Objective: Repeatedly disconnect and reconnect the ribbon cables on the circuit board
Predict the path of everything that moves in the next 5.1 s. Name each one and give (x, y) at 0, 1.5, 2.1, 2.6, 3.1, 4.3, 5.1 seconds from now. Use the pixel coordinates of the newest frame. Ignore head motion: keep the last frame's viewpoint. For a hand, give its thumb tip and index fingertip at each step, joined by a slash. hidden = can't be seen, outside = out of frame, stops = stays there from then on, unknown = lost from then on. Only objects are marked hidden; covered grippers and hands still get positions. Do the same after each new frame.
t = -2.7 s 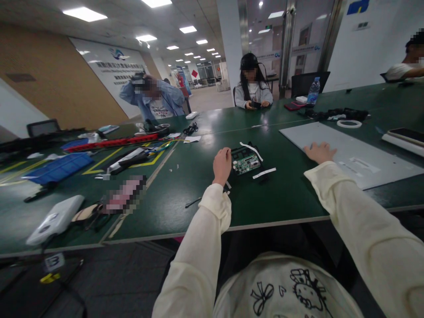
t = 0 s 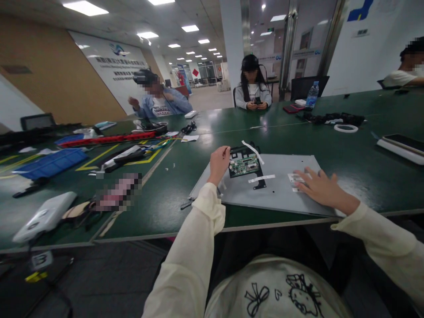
large gray flat panel: (265, 180) (246, 173) stops
white ribbon strip: (254, 150) (255, 160) (255, 160) (255, 160) (255, 160) (255, 160) (252, 158)
left hand: (229, 149)/(232, 151) (238, 154)/(239, 151) (226, 168)/(223, 159) (244, 171)/(239, 158) (255, 162)/(248, 162) (244, 162)/(244, 156) (243, 155)/(241, 155)
right hand: (296, 185)/(296, 172) (280, 176)/(275, 165) (276, 173)/(270, 163) (277, 174)/(270, 164) (277, 173)/(270, 164) (257, 158)/(254, 157) (251, 163)/(249, 154)

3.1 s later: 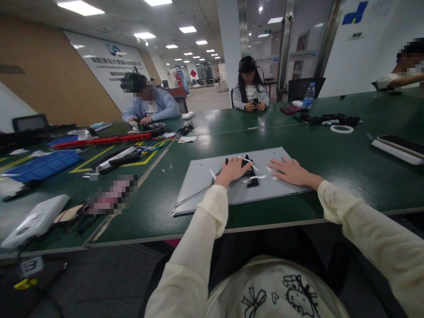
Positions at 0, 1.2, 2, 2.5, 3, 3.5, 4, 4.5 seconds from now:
white ribbon strip: (252, 164) (252, 164) (248, 159) (248, 160) (249, 159) (247, 158) stops
left hand: (251, 163)/(245, 163) (241, 164)/(241, 157) (240, 156)/(238, 156) (240, 157)/(239, 155) (238, 156)/(242, 155) (239, 152)/(239, 149) (239, 151)/(240, 147) (239, 149)/(242, 146)
right hand: (273, 175)/(267, 165) (254, 159)/(250, 158) (248, 164)/(246, 155) stops

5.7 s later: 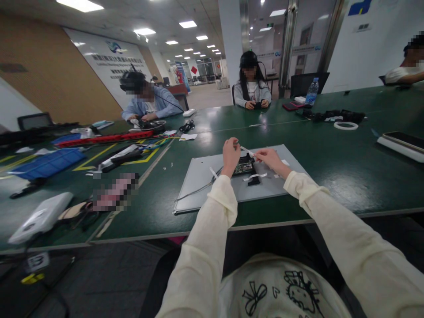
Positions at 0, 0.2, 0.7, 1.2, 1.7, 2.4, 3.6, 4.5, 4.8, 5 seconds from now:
white ribbon strip: (247, 151) (247, 150) (246, 156) (248, 158) stops
left hand: (236, 145)/(239, 141) (231, 143)/(235, 136) (236, 153)/(242, 150) (241, 158)/(246, 158) stops
right hand: (254, 155)/(254, 158) (253, 154)/(252, 157) (250, 159)/(250, 162) (251, 159)/(252, 162) (253, 161)/(252, 155) (255, 163)/(253, 156) (259, 165)/(256, 167) (255, 175)/(265, 177) (255, 175)/(260, 177) (253, 173)/(256, 174)

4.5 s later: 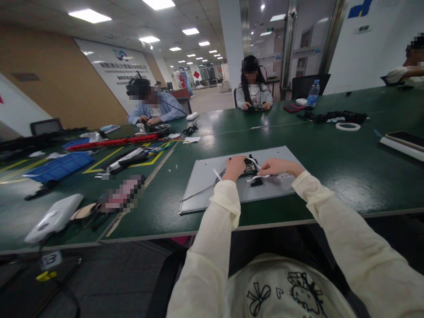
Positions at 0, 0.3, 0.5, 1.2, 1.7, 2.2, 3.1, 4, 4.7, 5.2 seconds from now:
left hand: (241, 162)/(247, 159) (242, 161)/(247, 159) (242, 161)/(247, 160) (257, 165)/(250, 173) (255, 171)/(249, 178) (251, 175)/(254, 175) (252, 176)/(255, 172) (248, 179)/(250, 179) (248, 168)/(247, 170) (217, 162)/(216, 166)
right hand: (258, 175)/(268, 177) (258, 176)/(263, 177) (256, 173)/(259, 175) (262, 168)/(260, 168) (263, 172)/(261, 171) (266, 173)/(263, 171) (263, 173)/(261, 171) (270, 165)/(265, 160) (269, 161)/(265, 156) (271, 161)/(267, 155)

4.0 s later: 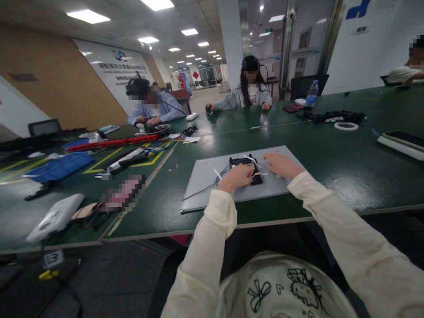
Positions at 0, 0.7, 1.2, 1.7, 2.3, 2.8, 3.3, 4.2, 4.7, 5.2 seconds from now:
white ribbon strip: (218, 174) (218, 174) (218, 174) (223, 174) (222, 172) (221, 172) (220, 173) (220, 174) (220, 175) (232, 162)
left hand: (248, 178)/(250, 178) (248, 167)/(247, 170) (217, 161)/(216, 165) (219, 167)/(220, 167) (220, 161)/(219, 161) unknown
right hand: (270, 164)/(265, 160) (268, 161)/(265, 155) (270, 160)/(267, 154) (270, 160)/(267, 155) (268, 159)/(266, 151) (253, 164)/(245, 156) (232, 188)/(225, 178) (231, 194)/(225, 184) (231, 194)/(229, 189) (231, 201)/(222, 190)

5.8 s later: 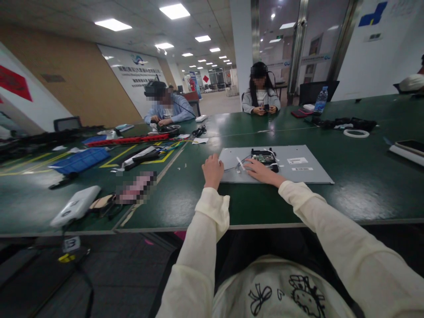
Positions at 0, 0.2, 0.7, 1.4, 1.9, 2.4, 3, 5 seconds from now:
large gray flat panel: (268, 163) (270, 164) (277, 163) (301, 163) (331, 164) (337, 160) stops
left hand: (219, 162)/(220, 160) (220, 163)/(220, 161) (222, 165)/(223, 163) (223, 165)/(224, 163) (225, 167)/(225, 165) (227, 168)/(227, 166) (227, 168)/(228, 168) (228, 168)/(229, 169)
right hand: (245, 171)/(241, 168) (244, 183)/(240, 172) (246, 175)/(243, 162) (260, 160)/(264, 151) (287, 151)/(294, 147) (293, 157)/(295, 152) (297, 154)/(301, 150) unknown

